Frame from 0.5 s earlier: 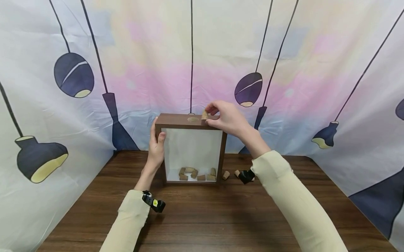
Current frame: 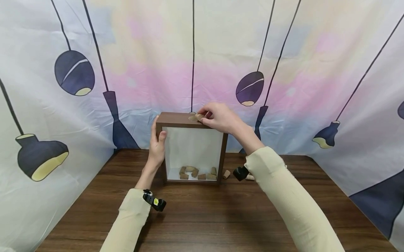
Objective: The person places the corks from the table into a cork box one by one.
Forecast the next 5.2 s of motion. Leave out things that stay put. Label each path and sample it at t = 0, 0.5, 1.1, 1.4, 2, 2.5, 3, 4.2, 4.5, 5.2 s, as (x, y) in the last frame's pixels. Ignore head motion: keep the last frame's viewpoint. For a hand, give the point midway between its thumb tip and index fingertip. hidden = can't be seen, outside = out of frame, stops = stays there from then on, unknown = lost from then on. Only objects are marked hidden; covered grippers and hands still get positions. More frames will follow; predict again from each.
tan cork: (198, 117) (194, 142) (188, 171) stops
pale tan cork: (250, 177) (250, 177) (250, 177) (250, 177) (250, 177) (250, 177) (250, 177) (249, 174) (248, 171) (242, 162)
right hand: (194, 117) (192, 116) (215, 118) (226, 122) (238, 142) (244, 162) (246, 172) (245, 175) (244, 172) (239, 163)

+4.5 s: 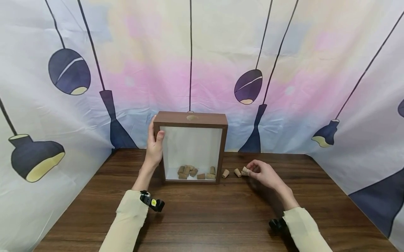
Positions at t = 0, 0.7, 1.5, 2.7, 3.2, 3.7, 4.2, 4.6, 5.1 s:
pale tan cork: (247, 171) (241, 162) (232, 144) (197, 113) (194, 117) (210, 167) (206, 168) stops
right hand: (243, 171) (237, 163) (229, 148) (194, 115) (188, 116) (196, 116) (218, 116) (230, 127) (235, 145)

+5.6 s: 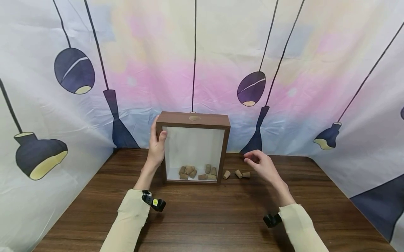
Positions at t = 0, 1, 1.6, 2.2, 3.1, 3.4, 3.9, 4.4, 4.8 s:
tan cork: (246, 174) (246, 174) (247, 176) (247, 166) (244, 151) (242, 137) (235, 122) (212, 115) (201, 118)
right hand: (240, 159) (243, 173) (244, 175) (244, 166) (241, 151) (240, 137) (232, 121) (210, 115) (198, 116)

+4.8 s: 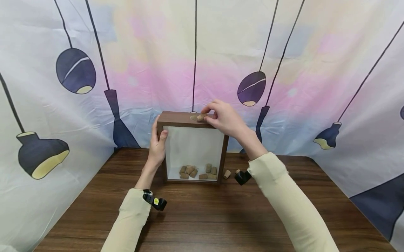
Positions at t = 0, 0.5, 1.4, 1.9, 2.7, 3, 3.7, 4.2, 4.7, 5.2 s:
tan cork: (201, 118) (196, 116) (196, 116) (195, 147) (199, 170) stops
right hand: (198, 116) (191, 115) (190, 115) (193, 114) (223, 117) (232, 126) (235, 156) (234, 168) stops

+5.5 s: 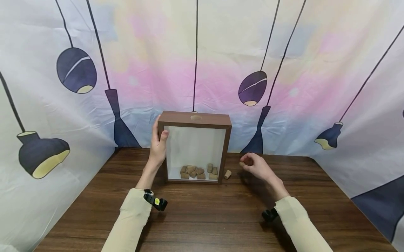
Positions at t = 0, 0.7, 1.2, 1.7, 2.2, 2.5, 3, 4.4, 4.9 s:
tan cork: (242, 165) (244, 142) (240, 118) (222, 106) (205, 113) (200, 114) (197, 114) (173, 173) (173, 173)
right hand: (237, 164) (239, 141) (235, 116) (217, 107) (200, 113) (196, 115) (192, 114) (224, 124) (230, 142)

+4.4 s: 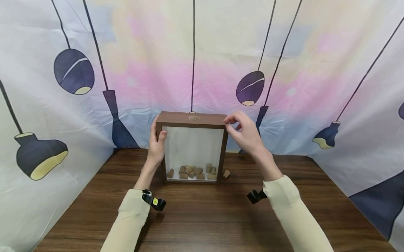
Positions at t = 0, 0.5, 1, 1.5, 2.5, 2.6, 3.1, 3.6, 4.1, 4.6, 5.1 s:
tan cork: (226, 174) (226, 174) (226, 174) (226, 174) (227, 172) (228, 172) (230, 161) (233, 142) (236, 121) (221, 108) (198, 108)
right hand: (222, 124) (228, 142) (223, 160) (222, 169) (222, 172) (223, 171) (226, 162) (229, 142) (232, 122) (216, 109) (192, 110)

